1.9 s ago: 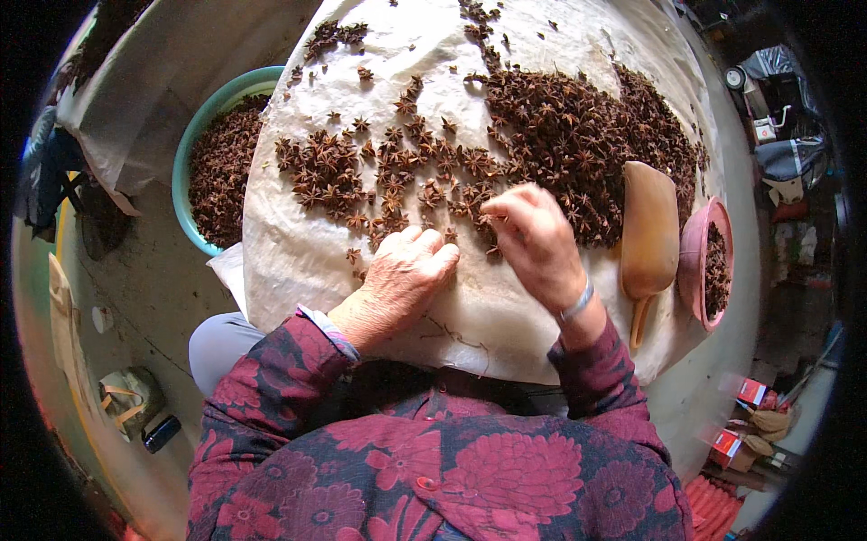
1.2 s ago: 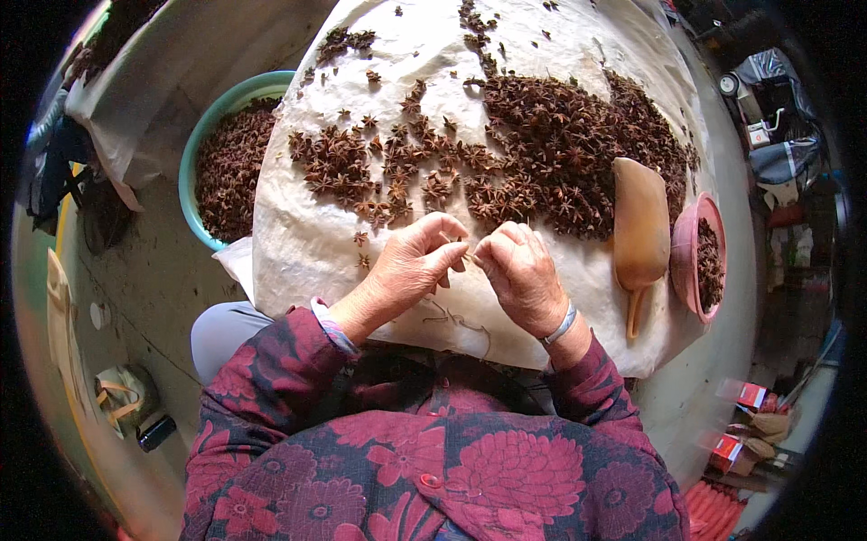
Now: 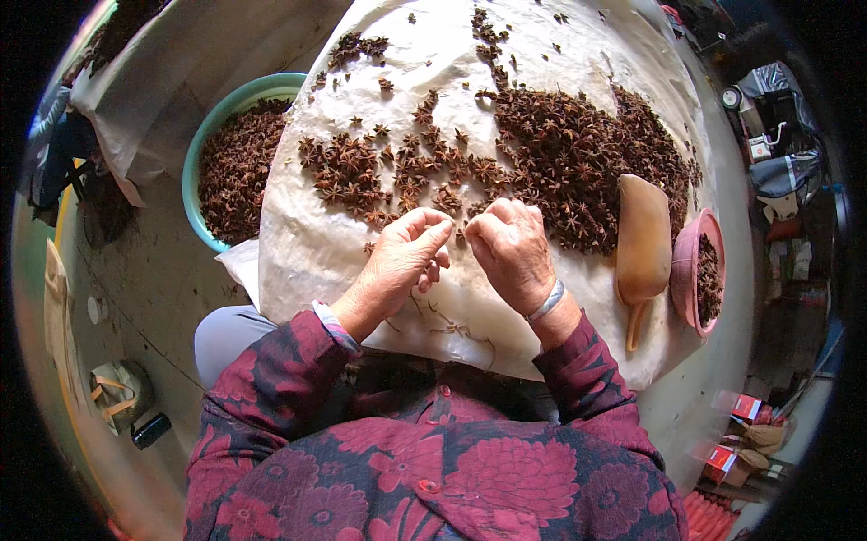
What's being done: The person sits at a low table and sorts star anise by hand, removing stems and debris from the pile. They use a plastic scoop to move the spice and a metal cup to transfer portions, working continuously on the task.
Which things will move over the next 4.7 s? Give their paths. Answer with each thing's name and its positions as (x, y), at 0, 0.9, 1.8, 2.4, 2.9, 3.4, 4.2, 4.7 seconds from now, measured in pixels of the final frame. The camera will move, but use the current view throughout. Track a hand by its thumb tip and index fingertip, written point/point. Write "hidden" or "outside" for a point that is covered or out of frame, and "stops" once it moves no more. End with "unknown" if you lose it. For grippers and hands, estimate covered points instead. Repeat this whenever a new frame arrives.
handful of star anise pieces: (429, 268) hidden (433, 258) (431, 266) (428, 273) (444, 279) hidden hidden
brown star anise pod: hidden hidden hidden hidden (479, 217) (469, 252) hidden hidden
left hand: (447, 220)/(453, 224) (462, 267)/(453, 273) (440, 236)/(441, 212) (440, 246)/(449, 218) (446, 239)/(458, 239) (459, 243)/(463, 246) (416, 208)/(430, 214) (458, 237)/(457, 239)
right hand: (474, 235)/(477, 236) (466, 260)/(469, 260) (490, 215)/(496, 215) (507, 212)/(506, 204) (484, 215)/(482, 207) (476, 247)/(473, 250) (462, 225)/(478, 223) (462, 228)/(462, 234)

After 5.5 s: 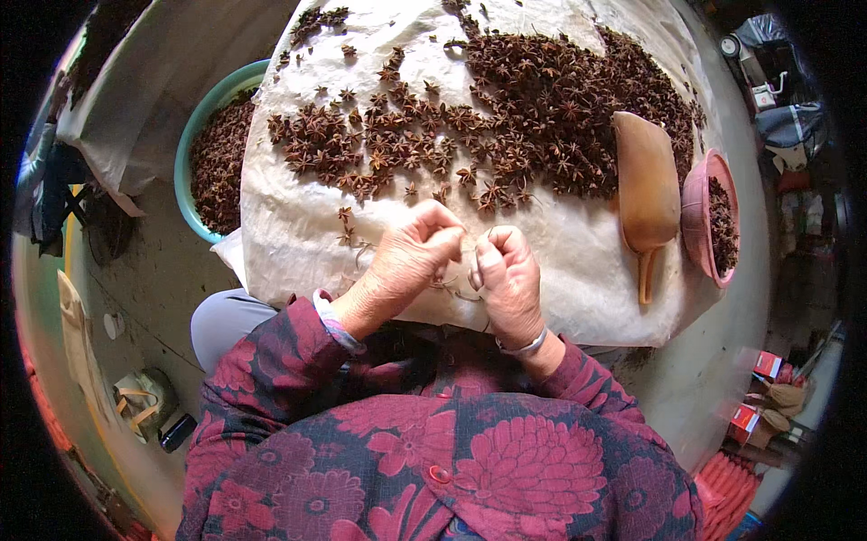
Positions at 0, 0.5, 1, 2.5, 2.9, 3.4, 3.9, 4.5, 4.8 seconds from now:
handful of star anise pieces: hidden (405, 225) hidden (401, 241) (390, 215) (455, 257) (420, 266) (416, 229) (441, 230)
left hand: (458, 230)/(457, 234) (411, 177)/(413, 203) (470, 222)/(467, 203) (426, 194)/(436, 204) (400, 160)/(407, 154) (482, 262)/(485, 234) (451, 223)/(454, 225) (432, 188)/(436, 192) (473, 229)/(472, 216)
right hand: (476, 242)/(475, 248) (503, 168)/(501, 170) (479, 232)/(487, 231) (488, 299)/(501, 298) (535, 210)/(543, 200) (483, 274)/(483, 255) (497, 267)/(495, 255) (508, 141)/(508, 141) (471, 236)/(472, 236)

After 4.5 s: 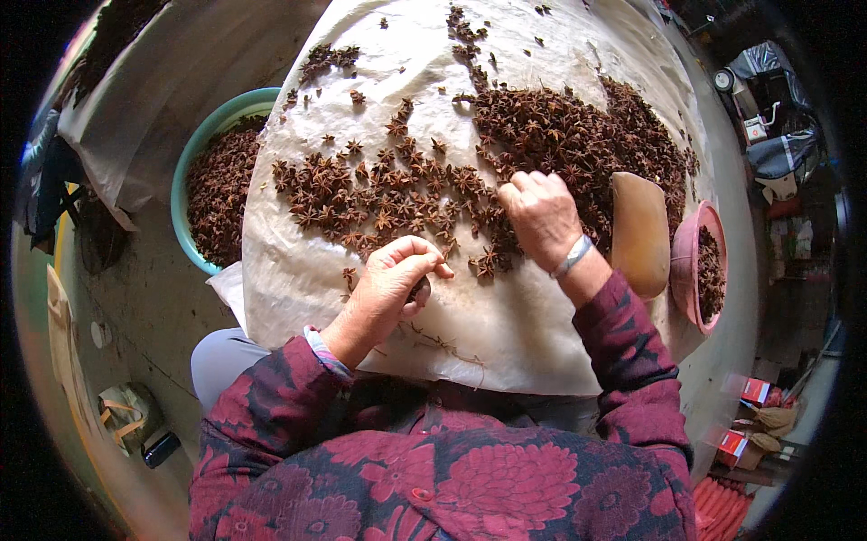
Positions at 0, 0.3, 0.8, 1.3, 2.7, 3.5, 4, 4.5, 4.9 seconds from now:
handful of star anise pieces: (417, 289) (440, 290) (421, 282) (402, 273) hidden hidden (407, 294) (398, 260) (420, 294)
left hand: (434, 251)/(438, 254) (472, 291)/(471, 278) (460, 307)/(474, 302) (409, 230)/(421, 223) (451, 286)/(456, 260) (465, 291)/(470, 304) (422, 244)/(436, 250) (409, 219)/(402, 193) (444, 264)/(460, 251)
right hand: (509, 202)/(509, 203) (469, 298)/(470, 298) (466, 385)/(459, 394) (453, 204)/(444, 175) (487, 204)/(488, 202) (475, 298)/(474, 297) (505, 223)/(497, 201) (543, 248)/(542, 226) (548, 244)/(539, 218)

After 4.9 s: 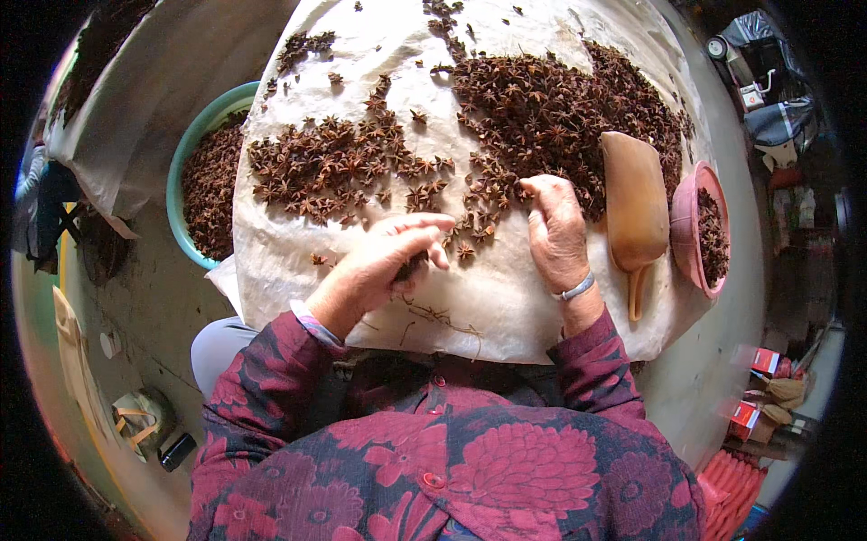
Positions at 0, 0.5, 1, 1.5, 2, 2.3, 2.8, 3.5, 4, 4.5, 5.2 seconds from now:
handful of star anise pieces: (410, 266) (405, 255) (404, 253) (379, 237) (347, 213) (341, 212) (365, 232) (396, 254) (332, 218) (417, 259) (385, 230)
left hand: (431, 234)/(448, 220) (419, 216)/(432, 200) (422, 217)/(426, 191) (378, 193)/(378, 177) (334, 170)/(353, 174) (328, 172)/(345, 177) (357, 189)/(376, 196) (423, 233)/(421, 207) (315, 176)/(341, 185) (452, 263)/(445, 258) (390, 187)/(404, 196)
right hand: (539, 208)/(527, 181) (525, 206)/(510, 180) (478, 214)/(473, 206) (473, 182)/(472, 180) (502, 212)/(503, 216) (449, 234)/(451, 230) (433, 172)/(437, 173) (444, 266)/(447, 269) (374, 198)/(382, 191) (449, 239)/(444, 250) (505, 199)/(510, 196)

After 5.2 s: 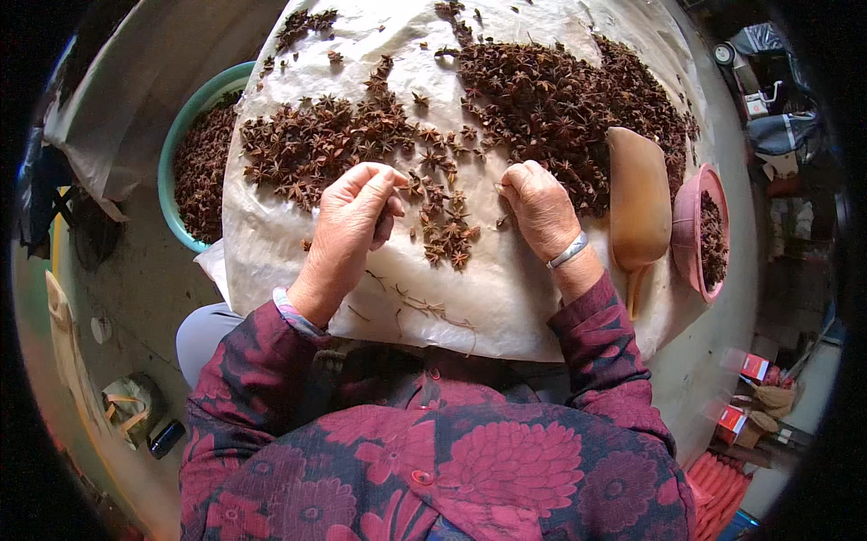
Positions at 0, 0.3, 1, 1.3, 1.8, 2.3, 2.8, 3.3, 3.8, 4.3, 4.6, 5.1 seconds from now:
handful of star anise pieces: (381, 216) hidden hidden hidden (410, 277) (371, 228) (382, 226) hidden hidden hidden hidden hidden
brown star anise pod: hidden (503, 190) (459, 263) (460, 238) hidden hidden hidden hidden hidden hidden hidden hidden
left hand: (388, 171)/(403, 181) (431, 203)/(435, 223) (472, 278)/(457, 284) (453, 243)/(451, 258) (433, 239)/(431, 262) (378, 186)/(364, 165) (392, 189)/(406, 174) (407, 197)/(411, 199) (420, 213)/(419, 202) (434, 222)/(431, 209) (440, 225)/(440, 242) (448, 309)/(443, 303)
right hand: (506, 189)/(512, 186) (505, 186)/(515, 186) (466, 274)/(467, 271) (463, 241)/(460, 247) (430, 234)/(472, 172) (555, 116)/(547, 96) (507, 190)/(489, 166) (473, 211)/(478, 198) (470, 187)/(472, 176) (463, 227)/(473, 216) (470, 221)/(471, 209) (560, 291)/(538, 280)

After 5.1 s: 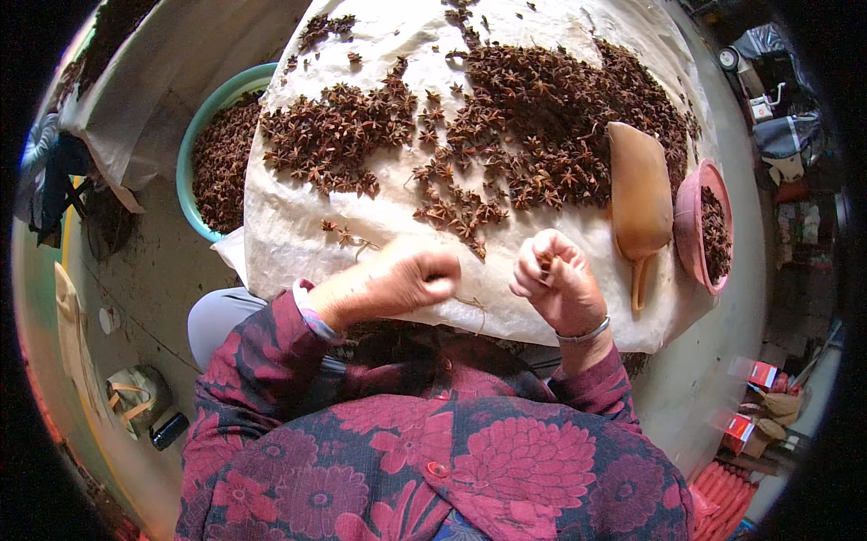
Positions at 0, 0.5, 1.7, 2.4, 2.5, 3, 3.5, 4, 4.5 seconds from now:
handful of star anise pieces: hidden hidden hidden (394, 218) (395, 219) (359, 188) hidden hidden hidden
star anise pod with stem: hidden hidden hidden hidden hidden hidden (451, 227) (463, 245) (477, 242)
left hand: (457, 287)/(453, 282) (420, 194)/(423, 215) (351, 145)/(332, 122) (403, 174)/(417, 188) (410, 176)/(419, 187) (351, 140)/(360, 126) (433, 224)/(424, 216) (459, 222)/(451, 235) (471, 229)/(473, 238)
right hand: (563, 263)/(542, 254) (484, 196)/(483, 191) (432, 239)/(429, 230) (412, 188)/(418, 187) (417, 186)/(420, 179) (435, 254)/(439, 244) (459, 227)/(464, 224) (471, 251)/(475, 249) (495, 220)/(489, 223)

